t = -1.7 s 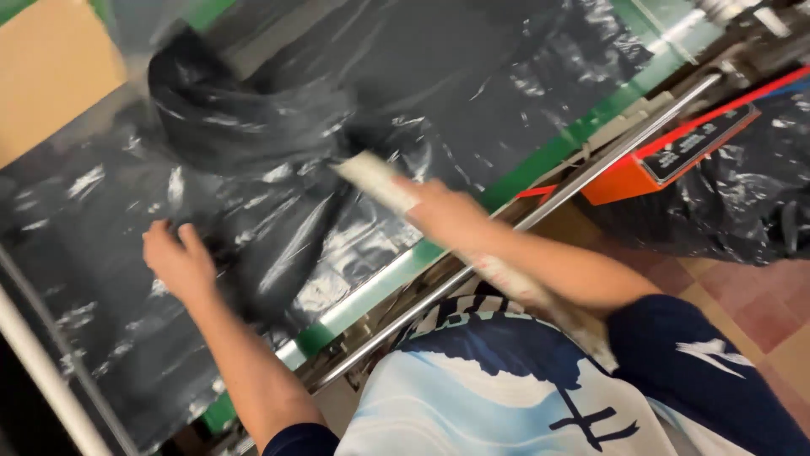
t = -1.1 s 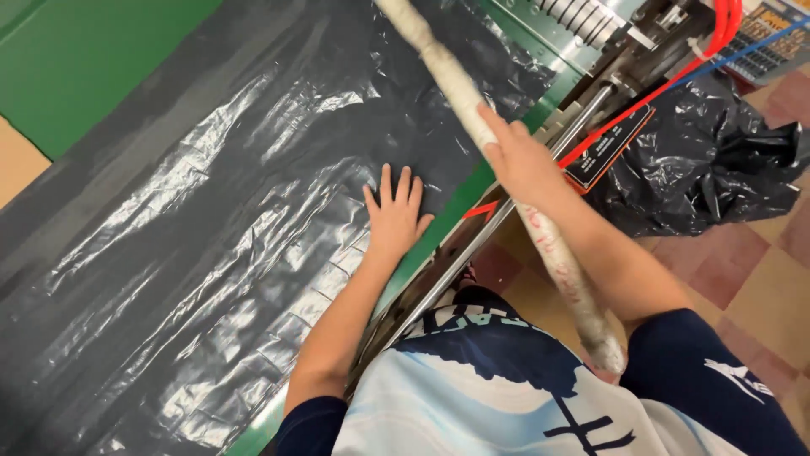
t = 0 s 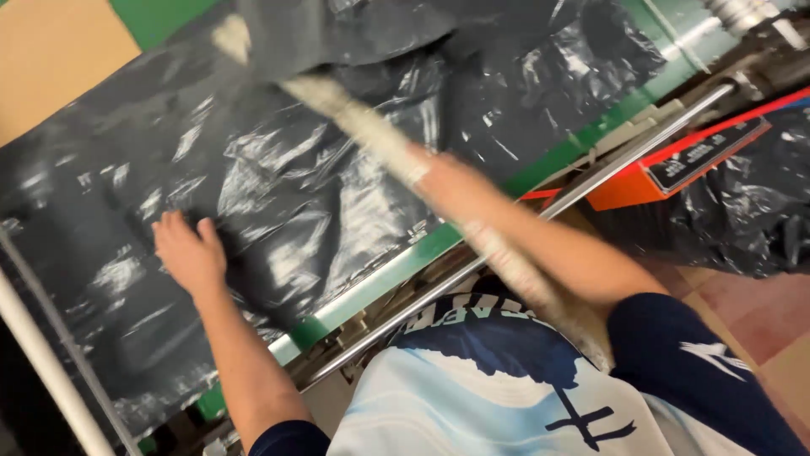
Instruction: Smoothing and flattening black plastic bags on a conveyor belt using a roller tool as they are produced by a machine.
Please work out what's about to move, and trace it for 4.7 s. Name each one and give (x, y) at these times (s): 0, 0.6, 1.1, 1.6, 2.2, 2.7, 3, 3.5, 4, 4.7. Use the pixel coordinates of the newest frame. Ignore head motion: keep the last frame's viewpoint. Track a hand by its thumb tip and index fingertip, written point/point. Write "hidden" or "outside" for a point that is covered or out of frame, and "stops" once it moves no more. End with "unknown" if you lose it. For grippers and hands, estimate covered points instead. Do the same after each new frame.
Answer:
white tape-wrapped smoothing stick: (411, 165) (543, 118) (233, 277) (386, 192) (594, 94) (287, 232) (209, 343) (601, 110) (522, 116) (551, 128)
left hand: (201, 224)/(175, 215) (286, 171)/(253, 158) (108, 301)/(78, 284) (170, 239)/(146, 230) (302, 169)/(267, 156) (150, 278)/(112, 269) (75, 347)/(88, 343) (270, 184)/(243, 173) (333, 175)/(301, 155) (253, 234)/(226, 210)
right hand: (423, 181)/(409, 145) (540, 126)/(533, 90) (309, 291)/(277, 271) (403, 208)/(382, 179) (591, 88)/(588, 50) (349, 248)/(314, 223) (301, 338)/(261, 325) (598, 126)/(599, 79) (547, 154)/(532, 117) (538, 131)/(536, 73)

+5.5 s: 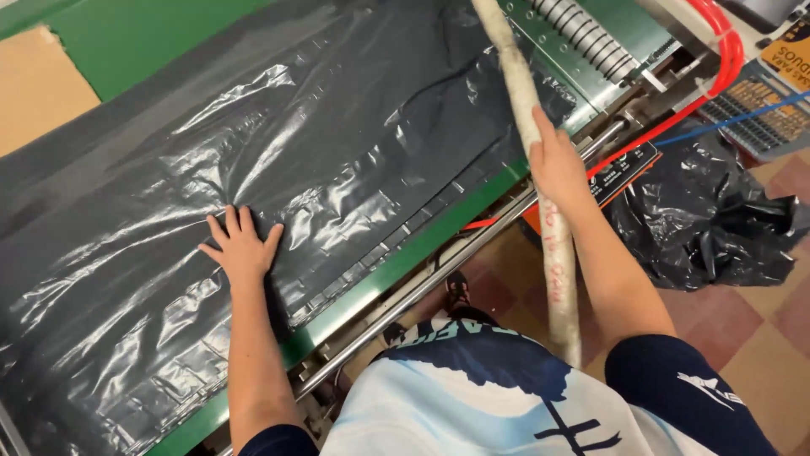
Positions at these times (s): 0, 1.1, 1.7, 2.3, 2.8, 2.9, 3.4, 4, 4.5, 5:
white tape-wrapped smoothing stick: (532, 137) (290, 241) (500, 133) (201, 295) (360, 207) (433, 163) (517, 146) (216, 280) (201, 310) (217, 284)
left hand: (278, 226)/(245, 211) (122, 288)/(91, 281) (279, 214)/(245, 199) (186, 435)/(136, 368) unknown
right hand: (532, 148)/(531, 111) (353, 265)/(319, 239) (502, 137)/(495, 107) (290, 302)/(243, 289) (375, 227)/(354, 195) (441, 176)/(428, 142) (510, 118)/(505, 89) (337, 292)/(297, 278) (325, 328)/(285, 304) (329, 325)/(297, 287)

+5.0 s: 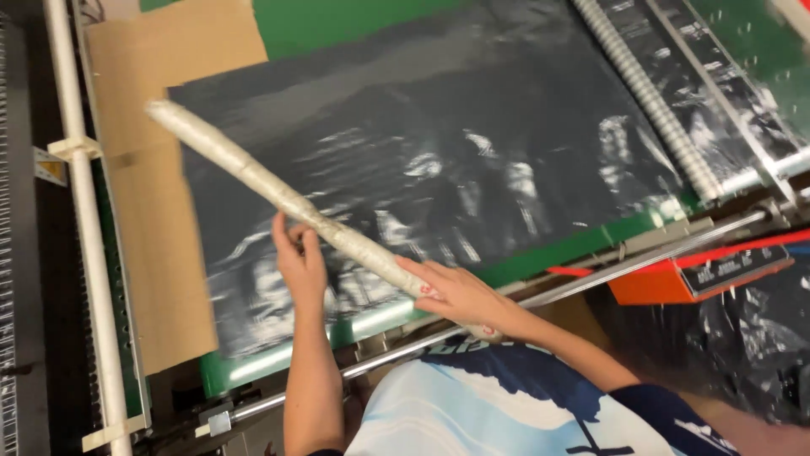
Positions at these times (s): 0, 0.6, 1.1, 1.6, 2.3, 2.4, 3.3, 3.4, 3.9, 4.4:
white tape-wrapped smoothing stick: (335, 234) (346, 211) (288, 243) (268, 258) (618, 163) (605, 156) (313, 219) (278, 253) (240, 291) (541, 210)
left hand: (306, 233)/(280, 214) (304, 227)/(301, 212) (236, 226)/(218, 218) (199, 237)/(182, 235) (359, 237)/(339, 218) (367, 238)/(348, 218) (224, 220)/(204, 208) (194, 230)/(173, 220) (132, 258)/(131, 246) (281, 216)/(256, 203)
right hand: (416, 304)/(398, 260) (418, 279)/(407, 242) (371, 295)/(361, 259) (336, 293)/(327, 258) (626, 175)/(628, 146) (617, 176)/(614, 145) (408, 275)/(391, 247) (384, 294)/(363, 268) (350, 319)/(321, 298) (544, 208)/(544, 186)

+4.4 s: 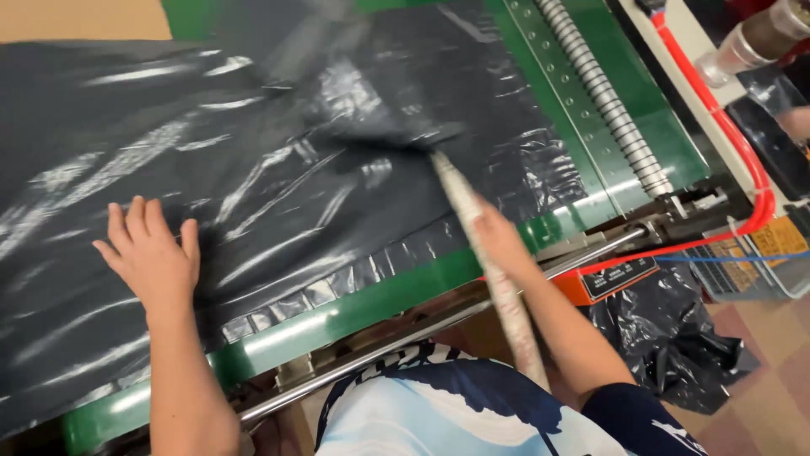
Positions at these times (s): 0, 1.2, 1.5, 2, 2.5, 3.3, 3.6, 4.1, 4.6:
white tape-wrapped smoothing stick: (475, 222) (157, 302) (287, 235) (558, 187) (374, 189) (383, 227) (540, 191) (524, 181) (209, 264)
left hand: (189, 221)/(154, 205) outside (101, 232)/(76, 218) (257, 226)/(227, 201) (169, 211)/(139, 187) (150, 223)/(124, 203) (257, 224)/(228, 197) (271, 229)/(246, 200) (77, 231)/(48, 207)
right hand: (478, 220)/(477, 198) (304, 332)/(270, 312) (362, 280)/(343, 252) (558, 194)/(566, 173) (419, 240)/(407, 207) (409, 252)/(402, 235) (545, 201)/(548, 174) (528, 195)/(529, 165) (327, 313)/(300, 286)

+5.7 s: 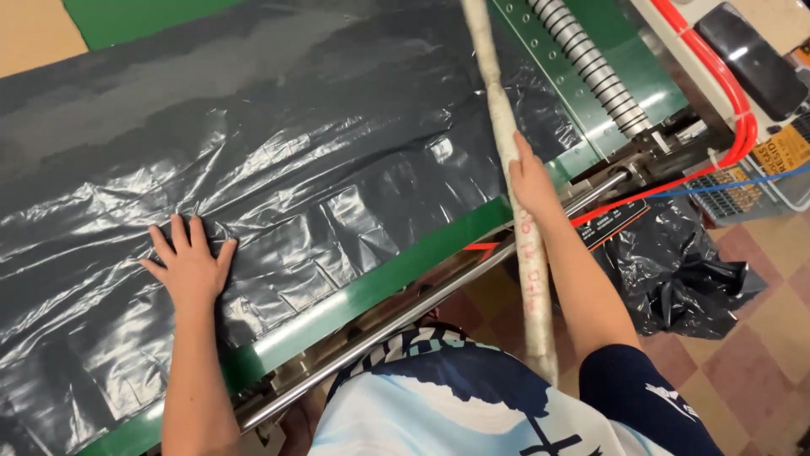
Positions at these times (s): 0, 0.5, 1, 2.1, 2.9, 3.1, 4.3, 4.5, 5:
white tape-wrapped smoothing stick: (510, 158) (185, 266) (462, 182) (299, 215) (529, 153) (416, 190) (384, 214) (518, 182) (501, 169)
left hand: (231, 239)/(193, 218) outside (147, 249)/(112, 238) (71, 268)/(37, 252) (211, 211)/(176, 196) (243, 205)/(208, 187) (118, 249)/(82, 240) (188, 224)/(151, 210) (264, 227)/(234, 200)
right hand: (515, 158)/(516, 131) (313, 300)/(285, 270) (469, 192)/(461, 159) (358, 261)/(338, 227) (530, 168)/(535, 136) (448, 213)/(436, 182) (416, 242)/(402, 210) (524, 196)/(525, 166) (512, 193)/(507, 160)

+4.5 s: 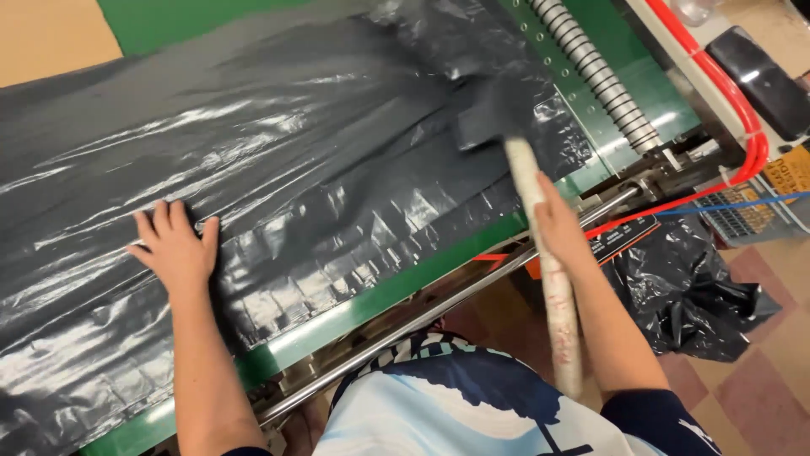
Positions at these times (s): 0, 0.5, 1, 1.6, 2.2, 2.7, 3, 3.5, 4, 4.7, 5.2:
white tape-wrapped smoothing stick: (532, 190) (514, 177) (227, 251) (506, 210) (498, 185) (242, 262) (218, 278) (565, 168) (514, 170) (214, 293) (310, 224)
left hand: (211, 219)/(177, 204) (281, 226)/(254, 198) (38, 272)/(24, 262) (188, 228)/(161, 216) (293, 231)/(268, 203) (80, 264)/(60, 251) (49, 275)/(36, 265) (264, 218)/(238, 193) (323, 227)/(298, 195) (26, 315)/(0, 303) (203, 271)/(190, 257)
right hand: (537, 204)/(538, 175) (525, 201)/(520, 169) (351, 298)/(323, 268) (497, 198)/(499, 192) (507, 201)/(501, 169) (370, 300)/(341, 275) (346, 306)/(316, 283) (567, 199)/(571, 162) (518, 184)/(513, 155) (372, 320)/(338, 299) (380, 299)/(364, 257)

